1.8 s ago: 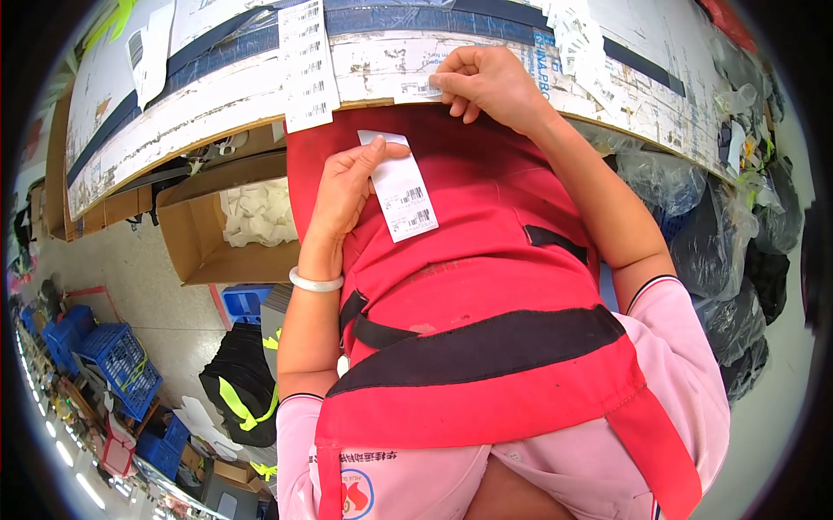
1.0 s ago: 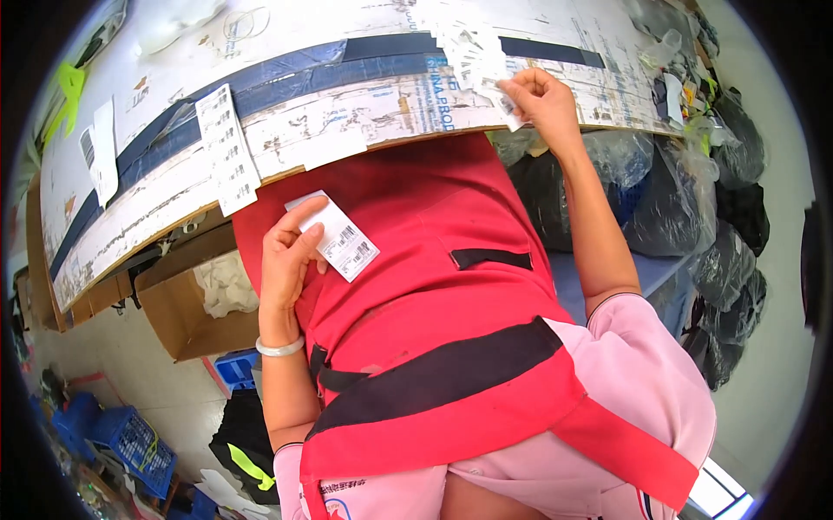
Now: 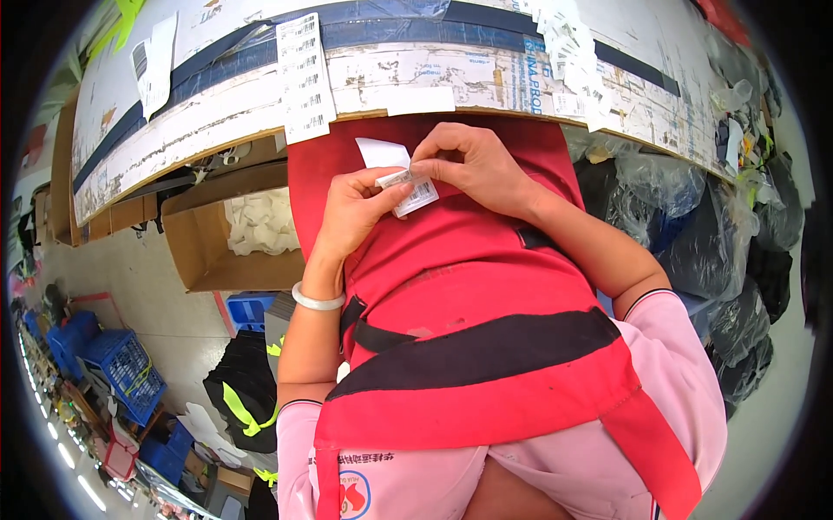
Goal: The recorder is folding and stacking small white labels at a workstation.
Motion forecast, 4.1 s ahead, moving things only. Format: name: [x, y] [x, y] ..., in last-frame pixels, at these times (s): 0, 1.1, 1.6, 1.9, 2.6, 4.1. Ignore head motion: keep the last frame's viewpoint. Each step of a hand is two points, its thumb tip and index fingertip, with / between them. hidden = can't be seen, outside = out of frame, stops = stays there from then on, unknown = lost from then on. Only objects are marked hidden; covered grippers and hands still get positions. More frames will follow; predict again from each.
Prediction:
small white barcode label: [396, 178] [412, 100] [412, 100] [412, 101] [505, 78] [568, 94]
small white barcode label: [416, 196] [416, 221] [416, 221] [416, 220] [410, 218] [425, 106]
left hand: [407, 188]/[412, 174] [388, 164]/[408, 176] [389, 165]/[407, 176] [389, 163]/[408, 174] [389, 172]/[402, 168] [375, 159]/[405, 176]
right hand: [420, 164]/[420, 163] [424, 89]/[428, 95] [426, 89]/[430, 95] [423, 91]/[428, 98] [519, 74]/[513, 82] [444, 98]/[444, 104]

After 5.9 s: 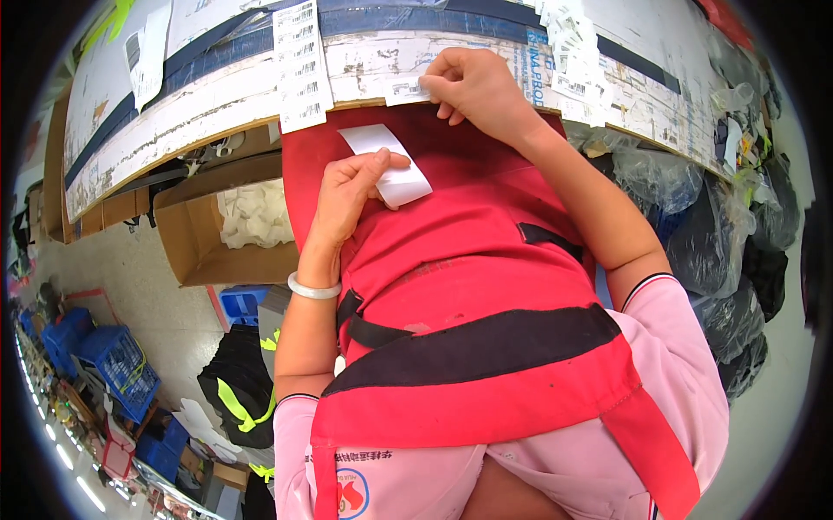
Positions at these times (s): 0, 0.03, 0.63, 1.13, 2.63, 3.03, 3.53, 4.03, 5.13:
short white label backing strip: [387, 165] [386, 165] [387, 164] [383, 165] [314, 184] [290, 190] [287, 195] [263, 197] hidden
small white barcode label: [409, 90] [408, 90] [501, 53] [568, 98] [575, 83] [575, 83] [575, 83] hidden hidden
left hand: [382, 153]/[403, 167] [382, 154]/[402, 167] [383, 158]/[397, 163] [380, 161]/[392, 158] [312, 187]/[323, 179] [285, 196]/[296, 183] [273, 194]/[282, 181] [255, 197]/[259, 185] [287, 162]/[305, 160]
right hand: [425, 80]/[429, 86] [423, 81]/[427, 87] [524, 55]/[518, 62] [578, 93]/[589, 100] [584, 66]/[583, 61] [602, 106]/[607, 103] [603, 129]/[607, 122] [536, 110]/[532, 102] [327, 107]/[327, 96]

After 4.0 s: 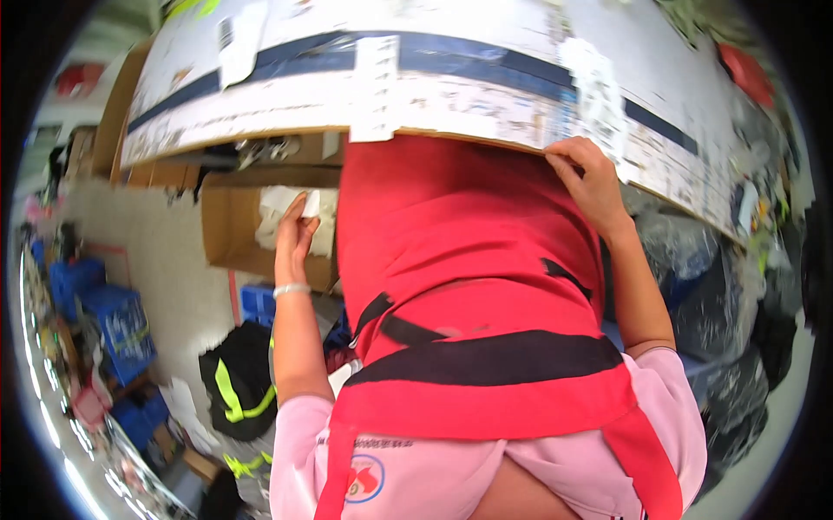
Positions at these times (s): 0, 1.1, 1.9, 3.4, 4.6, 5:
long strip of barcode labels: [375, 88] [368, 87] [381, 203] [409, 214] [422, 211] [433, 213]
small white barcode label: hidden hidden [368, 160] [416, 171] [436, 163] [461, 123]
small white barcode label: hidden hidden [374, 180] [415, 194] [434, 184] [441, 178]
left hand: [300, 202]/[306, 193] [344, 170]/[358, 173] [388, 172]/[396, 172] [422, 175]/[433, 167] [431, 168]/[439, 170] [426, 174]/[436, 176]
right hand: [558, 158]/[555, 150] [387, 129]/[389, 121] [415, 199]/[414, 185] [440, 175]/[436, 181] [458, 147]/[452, 156] [479, 121]/[475, 126]

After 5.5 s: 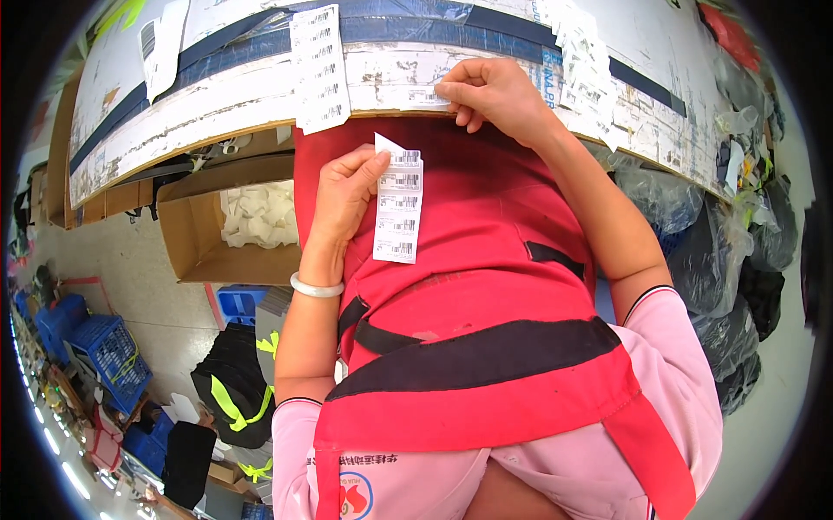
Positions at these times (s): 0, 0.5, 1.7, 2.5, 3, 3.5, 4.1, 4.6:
long strip of barcode labels: [398, 200] [398, 201] [395, 200] [419, 187] [422, 175] [410, 185] stops
small white barcode label: [428, 95] [427, 95] [470, 81] [585, 81] hidden hidden hidden hidden
small white barcode label: [404, 159] [403, 158] [402, 156] [422, 150] [426, 144] [413, 157] stops
left hand: [385, 156]/[394, 157] [384, 156]/[395, 156] [378, 155]/[386, 154] [411, 142]/[419, 149] [412, 140]/[416, 147] [401, 127]/[398, 149] [394, 120]/[402, 141] [412, 132]/[414, 146]
right hand: [439, 88]/[442, 95] [437, 87]/[440, 93] [488, 73]/[483, 81] [585, 101]/[587, 91] [443, 129]/[442, 133] [431, 163]/[433, 160] [437, 145]/[438, 146] [424, 178]/[430, 178]

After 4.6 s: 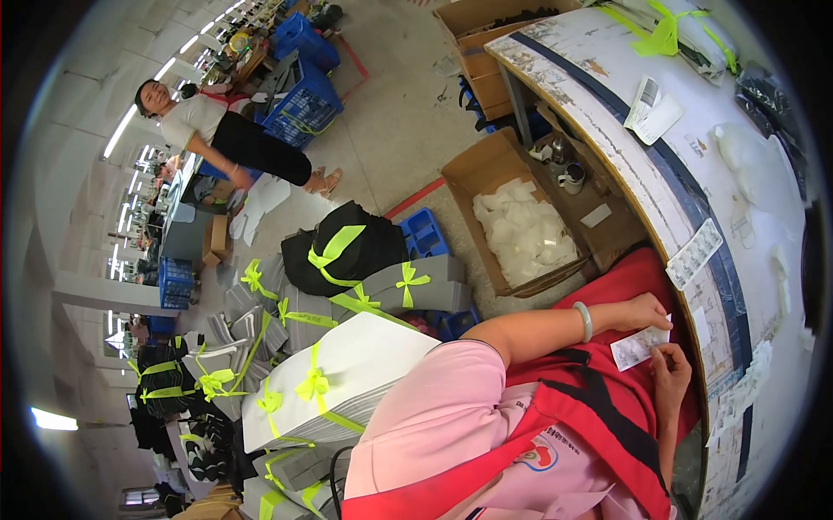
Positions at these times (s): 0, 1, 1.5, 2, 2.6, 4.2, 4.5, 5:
long strip of barcode labels: [640, 346] [640, 341] [639, 342] [639, 340] [629, 332] stops
small white barcode label: [657, 338] [658, 336] [656, 336] [658, 334] [704, 334] [696, 322] stops
left hand: [668, 328]/[659, 334] [668, 321]/[659, 329] [668, 320]/[661, 327] [668, 317]/[661, 325] [659, 308]/[659, 316] stops
right hand: [655, 352]/[656, 355] [646, 354]/[648, 356] [646, 353]/[648, 356] [651, 350]/[651, 354] [711, 345]/[708, 345] [704, 325]/[700, 330] stops

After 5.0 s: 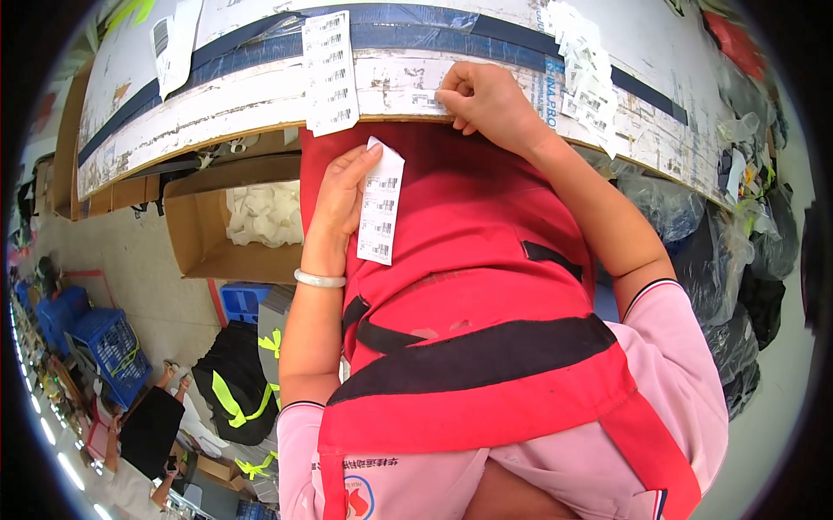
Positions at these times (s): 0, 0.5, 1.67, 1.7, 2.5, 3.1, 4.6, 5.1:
long strip of barcode labels: [380, 204] [380, 203] [327, 63] [325, 62] [346, 60] stops
small white barcode label: [427, 100] [497, 93] [581, 107] [583, 107] [583, 131] [584, 134] [586, 122] [566, 119]
left hand: [377, 149]/[386, 155] [377, 148]/[392, 154] [326, 12]/[328, 27] [321, 6]/[325, 19] [562, 109]/[571, 85] [557, 123]/[576, 77] [563, 131]/[577, 112] [586, 77]/[588, 46]
right hand: [439, 94]/[445, 101] [515, 88]/[509, 96] [580, 117]/[581, 108] [579, 118]/[580, 110] [599, 140]/[604, 131] [602, 152]/[613, 138] [612, 141]/[611, 125] [593, 120]/[595, 106]

